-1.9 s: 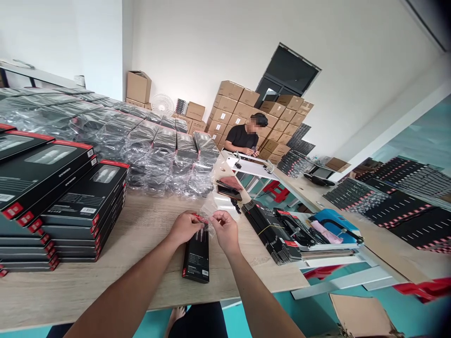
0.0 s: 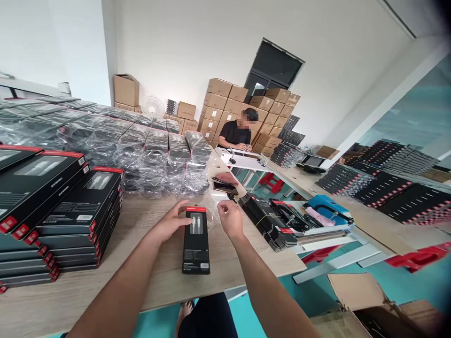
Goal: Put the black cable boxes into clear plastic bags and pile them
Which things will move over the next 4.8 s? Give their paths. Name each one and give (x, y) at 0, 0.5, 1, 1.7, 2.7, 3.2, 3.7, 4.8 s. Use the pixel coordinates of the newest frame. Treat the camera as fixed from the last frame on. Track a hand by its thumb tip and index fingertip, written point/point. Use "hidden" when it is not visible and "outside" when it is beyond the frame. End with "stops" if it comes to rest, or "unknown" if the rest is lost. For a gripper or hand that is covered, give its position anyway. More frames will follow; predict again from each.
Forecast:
black cable box with red top: (196, 240) (188, 252) (189, 248) (193, 243) (205, 237) (203, 234) (205, 235) hidden
clear plastic bag: (213, 207) (207, 209) (207, 207) (207, 209) (208, 215) (203, 224) (205, 230) hidden
left hand: (194, 221)/(195, 204) (197, 231)/(195, 216) (198, 226)/(199, 215) (196, 222)/(199, 213) (197, 223)/(193, 213) (192, 241)/(190, 228) (199, 253)/(197, 235) (179, 236)/(172, 221)
right hand: (221, 207)/(218, 208) (208, 217)/(208, 220) (207, 217)/(203, 218) (217, 223)/(215, 224) (215, 230)/(216, 217) (207, 242)/(205, 234) (212, 235)/(209, 228) unknown

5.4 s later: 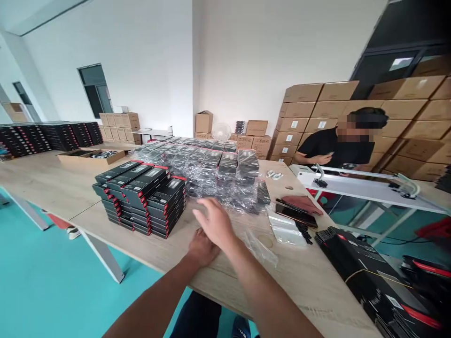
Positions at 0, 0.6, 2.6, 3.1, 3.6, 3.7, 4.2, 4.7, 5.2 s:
black cable box with red top: (168, 190) (204, 237) hidden (221, 244) (222, 245) (222, 244) (223, 245) stops
clear plastic bag: (260, 249) (260, 249) (264, 229) (271, 230) (270, 224) (270, 222) (270, 233) stops
left hand: (221, 246)/(220, 233) (207, 223)/(217, 230) unknown
right hand: (198, 210)/(197, 201) (205, 261)/(192, 240) (265, 238)/(264, 240) (284, 226)/(284, 233) unknown

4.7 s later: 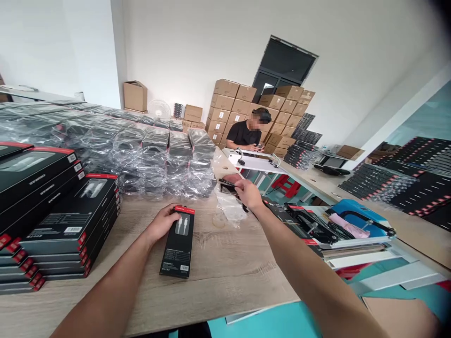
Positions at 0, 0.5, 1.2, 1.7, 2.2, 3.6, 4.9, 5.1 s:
black cable box with red top: (178, 241) (178, 243) (186, 249) (198, 250) (190, 256) (196, 248) (193, 243) (194, 242)
clear plastic bag: (221, 210) (220, 209) (217, 205) (216, 210) (215, 215) (215, 200) (210, 199) (211, 198)
left hand: (182, 214)/(185, 207) (182, 216)/(184, 207) (200, 215)/(200, 220) (213, 218)/(210, 221) (209, 219)/(207, 223) (204, 222)/(202, 212) (201, 215)/(199, 209) (200, 213)/(199, 207)

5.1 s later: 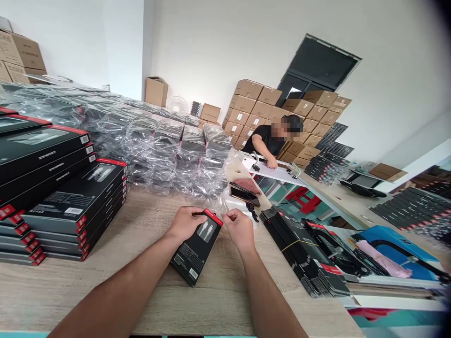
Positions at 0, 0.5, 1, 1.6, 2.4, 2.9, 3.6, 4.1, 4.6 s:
black cable box with red top: (197, 247) (201, 251) (202, 259) (203, 258) (204, 249) (212, 230) (219, 232) (232, 227) (234, 215)
clear plastic bag: (221, 203) (225, 205) (230, 208) (231, 208) (225, 202) (225, 204) (226, 216) (233, 224) (232, 219)
left hand: (207, 217)/(207, 210) (211, 218)/(212, 211) (216, 225)/(218, 217) (216, 225)/(218, 216) (212, 215)/(211, 212) (212, 215)/(212, 208) (206, 238)/(203, 232) (215, 245)/(217, 228) (222, 250)/(223, 236)
right hand: (224, 214)/(226, 219) (234, 224)/(232, 228) (233, 219)/(237, 224) (236, 221)/(240, 227) (232, 221)/(232, 223) (233, 223)/(239, 212) (213, 249)/(212, 233) (236, 224)/(232, 220) (240, 227)/(230, 226)

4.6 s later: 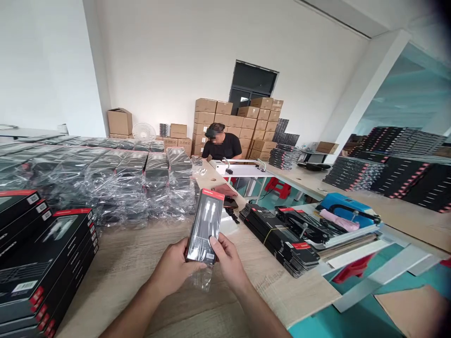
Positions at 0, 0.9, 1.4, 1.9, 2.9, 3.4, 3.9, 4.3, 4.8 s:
black cable box with red top: (205, 226) (198, 189) hidden hidden hidden (199, 192) stops
clear plastic bag: (205, 230) (198, 191) hidden hidden hidden (199, 193) stops
black cable box with red top: (42, 252) (42, 252) (42, 252) (130, 247) hidden (174, 277) (178, 278) (174, 280) (179, 282)
clear plastic bag: hidden (195, 229) (195, 229) (195, 229) (212, 189) (183, 238) (192, 241) (204, 226) (208, 227)
left hand: (203, 263)/(203, 249) (193, 242)/(194, 240) unknown
right hand: (213, 235)/(206, 237) (200, 180)/(201, 187) (126, 226)/(125, 214) (139, 274)/(114, 258) (227, 197)/(227, 201) (191, 237)/(189, 240) (200, 224)/(202, 231) (209, 216)/(213, 220) (216, 216)/(220, 213)

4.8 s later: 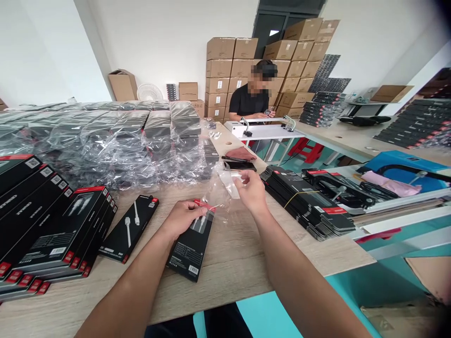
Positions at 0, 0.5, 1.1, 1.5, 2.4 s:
black cable box with red top: (192, 239) (195, 243) (198, 249) (205, 248) (205, 242)
left hand: (210, 209)/(208, 213) (207, 208)/(207, 213) (203, 219)/(203, 202) (211, 220)/(207, 204) (207, 212)/(209, 203)
right hand: (231, 180)/(236, 177) (221, 206)/(219, 202) (228, 197)/(227, 197) (222, 200)/(223, 207) (227, 204)/(228, 205)

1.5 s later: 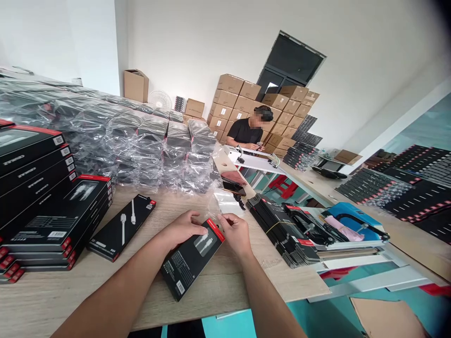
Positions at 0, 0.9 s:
left hand: (208, 231)/(203, 216) (204, 223)/(205, 215)

